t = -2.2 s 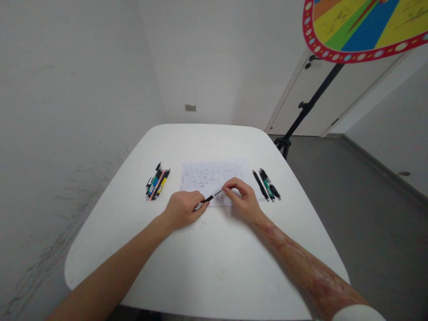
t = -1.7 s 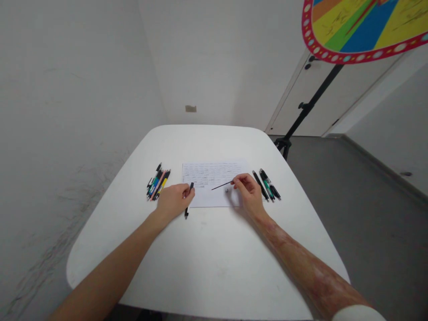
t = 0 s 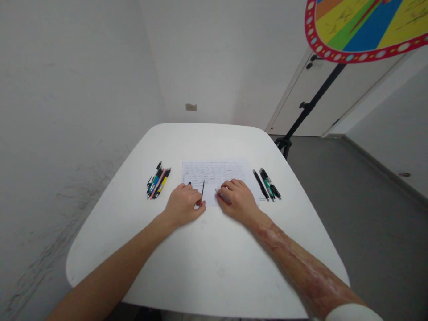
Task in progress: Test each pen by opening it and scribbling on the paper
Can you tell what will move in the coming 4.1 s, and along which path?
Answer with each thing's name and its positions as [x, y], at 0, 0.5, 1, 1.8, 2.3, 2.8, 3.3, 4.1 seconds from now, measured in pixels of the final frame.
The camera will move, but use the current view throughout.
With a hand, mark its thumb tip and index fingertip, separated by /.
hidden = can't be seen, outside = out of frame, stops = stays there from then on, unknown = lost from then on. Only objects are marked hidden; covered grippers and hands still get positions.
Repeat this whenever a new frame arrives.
thin black ink refill: [203, 190] [203, 190] [203, 190] [203, 190] [204, 187] [205, 183] [208, 194] [212, 196]
left hand: [202, 202]/[197, 206] [185, 181]/[185, 183] [182, 182]/[185, 181] [204, 188]/[198, 190] unknown
right hand: [219, 195]/[219, 197] [237, 179]/[236, 182] [240, 176]/[238, 176] [219, 194]/[213, 190] [220, 194]/[215, 192] [221, 188]/[218, 185] [225, 189]/[226, 188] [219, 196]/[219, 195]

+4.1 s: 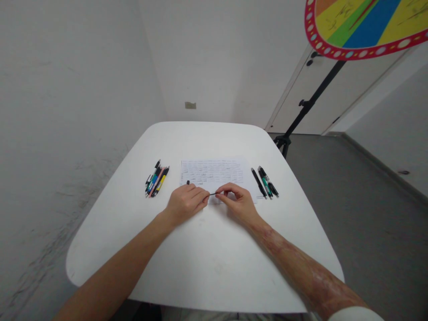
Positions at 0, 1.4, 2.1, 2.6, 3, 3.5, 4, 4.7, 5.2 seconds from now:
white pen with black grip: [188, 192] [195, 188] [198, 188] [198, 188] [204, 192] stops
thin black ink refill: [211, 194] [224, 182] [228, 180] [228, 180] [219, 190] hidden hidden hidden hidden
small pen spring: [217, 193] [234, 180] [237, 179] [237, 179] [221, 189] [222, 190] [220, 187] hidden hidden
left hand: [207, 195]/[207, 197] [195, 189]/[192, 190] [198, 190]/[196, 189] [198, 189]/[196, 189] [204, 194]/[201, 193] stops
right hand: [217, 194]/[217, 193] [236, 179]/[237, 179] [241, 177]/[243, 178] [240, 177]/[242, 179] [223, 189]/[224, 189] [221, 190]/[222, 191] [224, 189]/[225, 184] [225, 189]/[224, 188] [224, 190]/[223, 190]

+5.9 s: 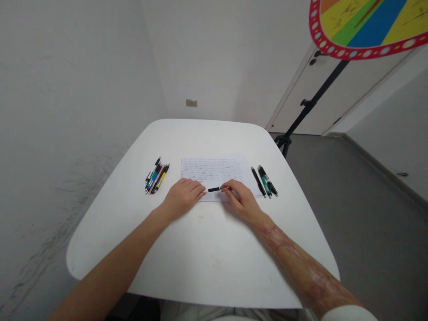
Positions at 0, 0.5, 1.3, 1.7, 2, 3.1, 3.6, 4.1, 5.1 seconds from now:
white pen with black grip: [207, 191] [208, 192] [209, 194] [210, 194] [210, 194] [240, 168] [239, 168] [237, 170] [223, 172]
left hand: [205, 192]/[204, 192] [206, 194]/[205, 193] [207, 195]/[206, 194] [208, 195]/[207, 194] [208, 195]/[207, 194] [195, 186]/[194, 179] [198, 198]/[196, 179] stops
right hand: [224, 190]/[221, 191] [224, 189]/[227, 199] [223, 190]/[228, 200] [222, 190]/[229, 202] [223, 191]/[231, 202] [246, 151]/[242, 172] [252, 151]/[246, 170] [252, 150]/[244, 171] [222, 158]/[211, 168]

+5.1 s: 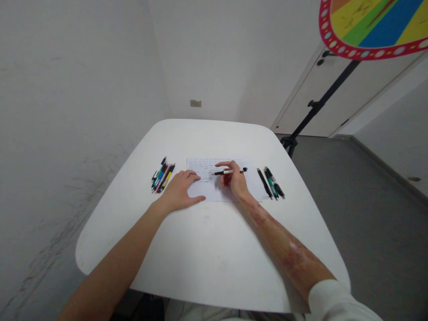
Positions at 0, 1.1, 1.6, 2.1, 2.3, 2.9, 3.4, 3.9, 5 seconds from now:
white pen with black grip: [230, 172] [225, 180] [226, 180] [226, 180] [226, 180] [227, 179] [228, 180] [224, 176] [280, 168]
right hand: [229, 159]/[218, 168] [215, 178]/[219, 182] [216, 178]/[220, 182] [217, 178]/[221, 182] [217, 178]/[221, 182] [218, 177]/[222, 182] [218, 177]/[223, 182] [216, 172]/[217, 174] [273, 173]/[269, 159]

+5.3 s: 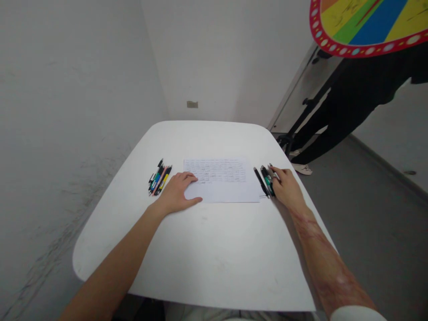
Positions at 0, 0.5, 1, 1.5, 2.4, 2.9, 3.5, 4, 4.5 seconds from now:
yellow pen with black grip: [165, 179] [165, 179] [167, 179] [172, 175] [210, 191] [207, 188] [207, 190] stops
left hand: [200, 199]/[199, 181] [201, 197]/[199, 181] [172, 175]/[166, 176] [176, 173]/[173, 177] [212, 195]/[208, 192] [208, 190]/[206, 190] stops
right hand: [274, 176]/[270, 167] [266, 177]/[266, 173] [266, 175]/[270, 170] [271, 173]/[274, 168] [224, 184]/[226, 194] [222, 188]/[221, 192] [221, 188]/[219, 189] stops

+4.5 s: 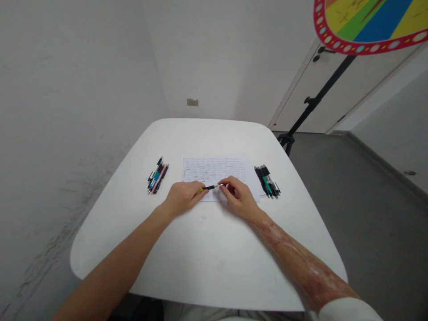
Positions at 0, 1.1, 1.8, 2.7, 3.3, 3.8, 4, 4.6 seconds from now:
yellow pen with black grip: [202, 190] [201, 190] [192, 187] [192, 195] stops
thin black ink refill: [216, 185] [215, 185] [225, 175] [216, 184] [209, 178] [206, 188] stops
small pen spring: hidden hidden [236, 175] [228, 181] [232, 175] [216, 188] stops
left hand: [207, 192]/[203, 191] [206, 190]/[202, 189] [199, 184]/[196, 187] [201, 187]/[200, 189] [200, 186]/[196, 189] [204, 196]/[199, 201] [208, 197]/[201, 199] [186, 177]/[188, 176]
right hand: [220, 188]/[218, 186] [226, 187]/[225, 184] [239, 175]/[239, 178] [230, 180]/[230, 184] [236, 176]/[234, 177] [218, 190]/[220, 194] [218, 191]/[220, 194] [240, 172]/[238, 177]

